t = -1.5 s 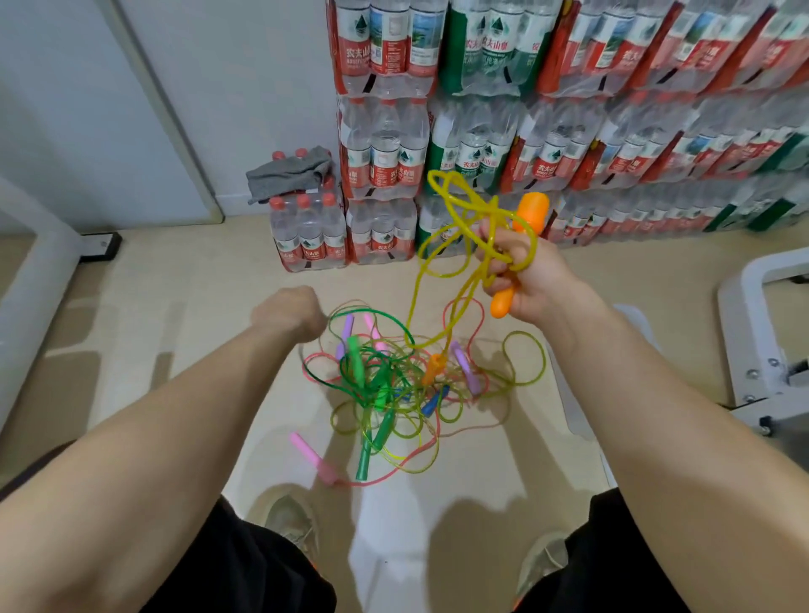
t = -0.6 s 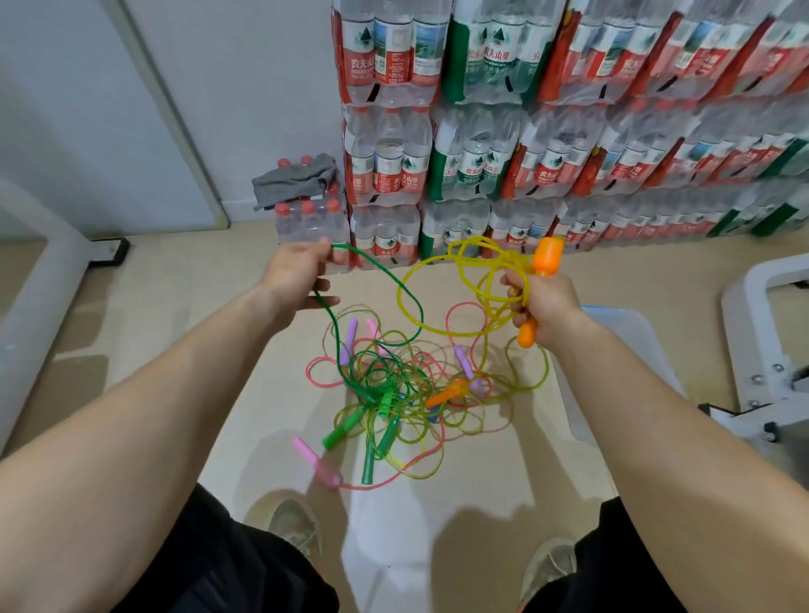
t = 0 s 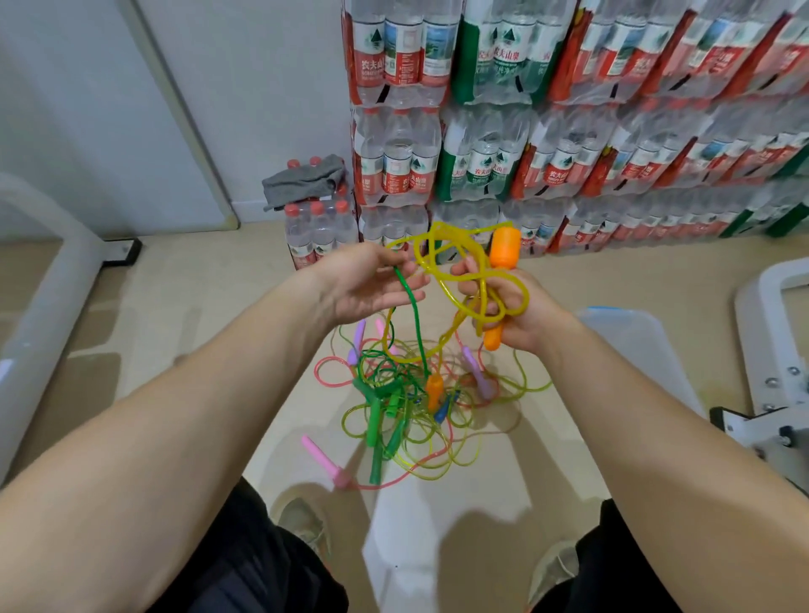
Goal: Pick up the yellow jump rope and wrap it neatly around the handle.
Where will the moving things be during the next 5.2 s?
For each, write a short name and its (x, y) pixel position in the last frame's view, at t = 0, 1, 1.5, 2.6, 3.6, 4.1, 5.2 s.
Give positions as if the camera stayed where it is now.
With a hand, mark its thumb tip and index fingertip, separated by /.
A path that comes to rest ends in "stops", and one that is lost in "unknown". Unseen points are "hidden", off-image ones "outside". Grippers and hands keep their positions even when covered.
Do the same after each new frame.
yellow jump rope with orange handles: (470, 276) (482, 266) (488, 261) (457, 277) (498, 261) (493, 275) (490, 294)
green jump rope with bright green handles: (394, 360) (403, 379) (412, 375) (418, 346) (394, 345) (401, 316) (420, 360)
left hand: (402, 263)/(413, 262) (441, 326)/(431, 327) (460, 322)/(452, 315) (383, 213)/(405, 250) (408, 295)/(404, 307) (386, 246)/(400, 250) (401, 347)/(408, 336)
right hand: (466, 277)/(457, 272) (474, 251)/(483, 257) (476, 248)/(478, 246) (431, 274)/(440, 285) (500, 254)/(509, 258) (484, 274)/(485, 280) (479, 285)/(482, 295)

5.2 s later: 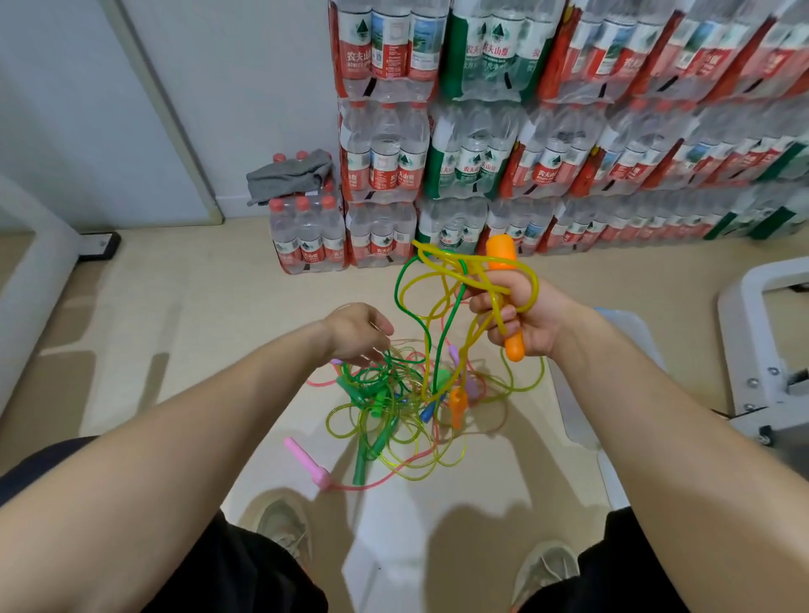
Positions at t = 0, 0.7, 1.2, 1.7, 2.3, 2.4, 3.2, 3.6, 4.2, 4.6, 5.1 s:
yellow jump rope with orange handles: (474, 293) (493, 288) (494, 289) (482, 323) (466, 310) (458, 304) (472, 322) (445, 328) (451, 329) (449, 344) (457, 354)
green jump rope with bright green handles: (404, 360) (428, 356) (432, 349) (380, 388) (375, 394) stops
left hand: (385, 347)/(392, 336) (448, 395)/(461, 378) (474, 344)/(475, 336) (404, 346)/(390, 363) (435, 260)/(447, 287) (420, 266)/(432, 270) (457, 286)/(429, 252) (446, 338)/(442, 344) (445, 250)/(444, 259) (443, 293)/(428, 304) (454, 302)/(442, 300)
right hand: (463, 283)/(467, 295) (483, 278)/(484, 285) (485, 285)/(479, 289) (486, 301)/(500, 307) (459, 297)/(478, 306) (460, 284)/(468, 301) (506, 244)/(474, 268) (567, 215)/(518, 235) (450, 311)/(458, 310) (503, 274)/(495, 280) (461, 296)/(455, 308)

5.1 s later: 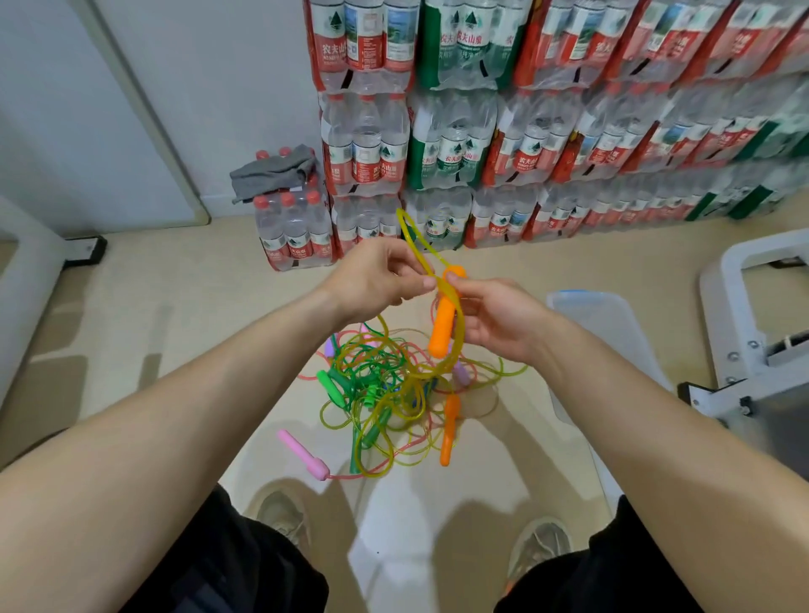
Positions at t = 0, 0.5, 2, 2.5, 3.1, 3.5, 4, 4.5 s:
yellow jump rope with orange handles: (439, 335) (429, 341) (450, 322) (424, 349) (422, 359) (417, 395) (415, 400) (425, 384)
left hand: (433, 284)/(423, 283) (449, 283)/(419, 286) (433, 276)/(433, 275) (355, 254)/(343, 271) (372, 265)/(349, 271) (373, 325)/(353, 337) (414, 303)/(389, 325) (325, 286)/(320, 289)
right hand: (441, 279)/(436, 292) (426, 311)/(417, 307) (476, 263)/(472, 268) (543, 268)/(531, 268) (541, 319)/(534, 324) (513, 387)/(514, 392) (412, 354)/(408, 372) (545, 232)/(548, 253)

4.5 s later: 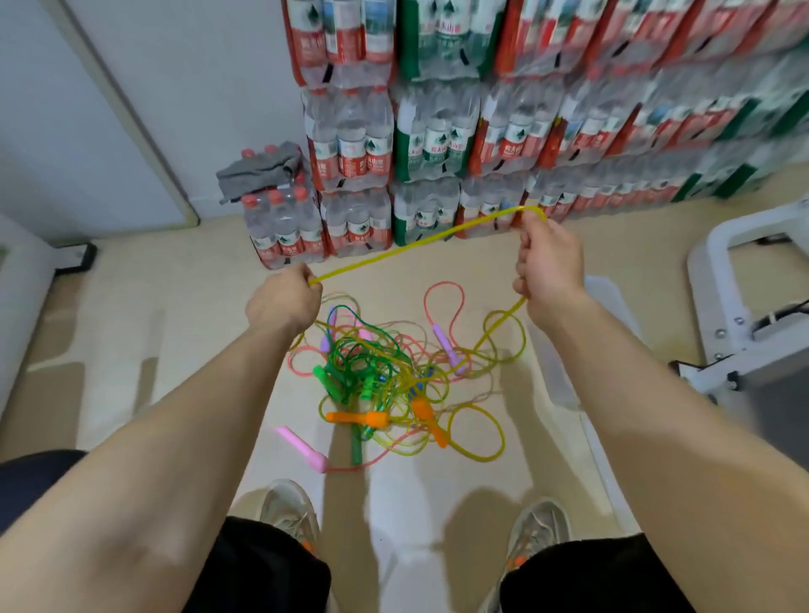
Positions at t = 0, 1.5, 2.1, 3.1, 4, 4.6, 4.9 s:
yellow jump rope with orange handles: (417, 373) (412, 317) (404, 360) (390, 338) (392, 354) (389, 347) (385, 342)
left hand: (315, 281)/(310, 285) (338, 322)/(332, 327) (385, 280)/(385, 307) (289, 228)/(313, 254) (374, 229)/(393, 221) (370, 241)/(393, 238) (349, 219)/(378, 260)
right hand: (528, 219)/(531, 239) (528, 199)/(509, 206) (446, 304)/(449, 318) (467, 287)/(472, 314) (399, 316)/(389, 310) (384, 291)/(400, 291) (405, 271)/(394, 287)

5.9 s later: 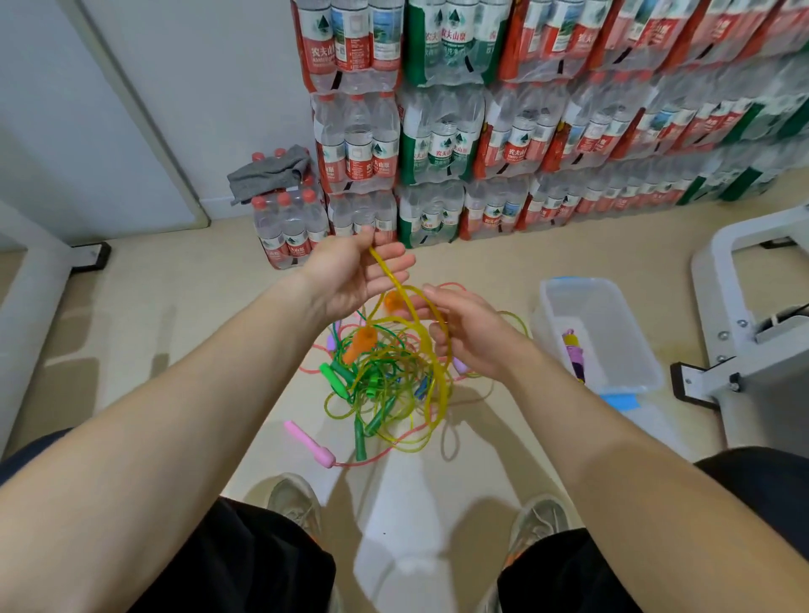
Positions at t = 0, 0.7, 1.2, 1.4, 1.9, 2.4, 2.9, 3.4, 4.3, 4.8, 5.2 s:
yellow jump rope with orange handles: (407, 339) (425, 328) (435, 337) (444, 337) (452, 324) (454, 325) (430, 348) (429, 341) (420, 327) (422, 330) (412, 340)
left hand: (368, 229)/(387, 241) (407, 315)/(407, 332) (332, 350)/(324, 345) (365, 367)/(363, 359) (431, 349)/(445, 349) (448, 340)/(443, 344) (382, 322)/(365, 316) (392, 291)/(362, 290) (447, 335)/(431, 343) (394, 296)/(389, 287) (434, 305)/(444, 295)
right hand: (415, 294)/(405, 308) (468, 256)/(458, 272) (559, 249)/(545, 265) (536, 249)/(528, 265) (484, 231)/(478, 235) (492, 229)/(485, 223) (574, 223)/(561, 217) (523, 218)/(506, 230) (415, 268)/(406, 267) (466, 265)/(466, 294) (463, 246)/(456, 274)

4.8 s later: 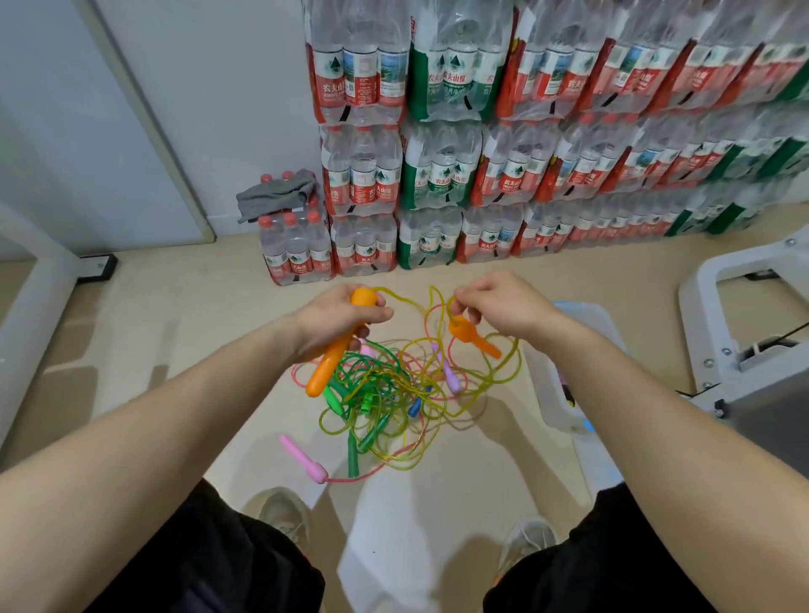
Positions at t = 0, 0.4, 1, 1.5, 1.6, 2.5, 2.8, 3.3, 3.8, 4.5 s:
yellow jump rope with orange handles: (417, 348) (407, 357) (397, 362) (404, 368) (407, 370) (421, 392) (424, 384) (380, 352) (386, 361) (386, 361)
left hand: (392, 315)/(388, 306) (429, 324)/(439, 315) (432, 340)/(439, 346) (431, 361)/(458, 344) (435, 353)/(460, 353) (437, 374)/(460, 377) (437, 362)/(450, 369) (375, 297)/(391, 301) (395, 303)/(407, 303) (386, 283)/(401, 271)
right hand: (460, 287)/(459, 315) (457, 270)/(450, 296) (410, 308)/(394, 321) (419, 303)/(431, 312) (417, 309)/(432, 312) (400, 314)/(433, 323) (444, 283)/(471, 319) (410, 329)/(404, 334) (413, 336)/(412, 343) (394, 346)/(371, 334)

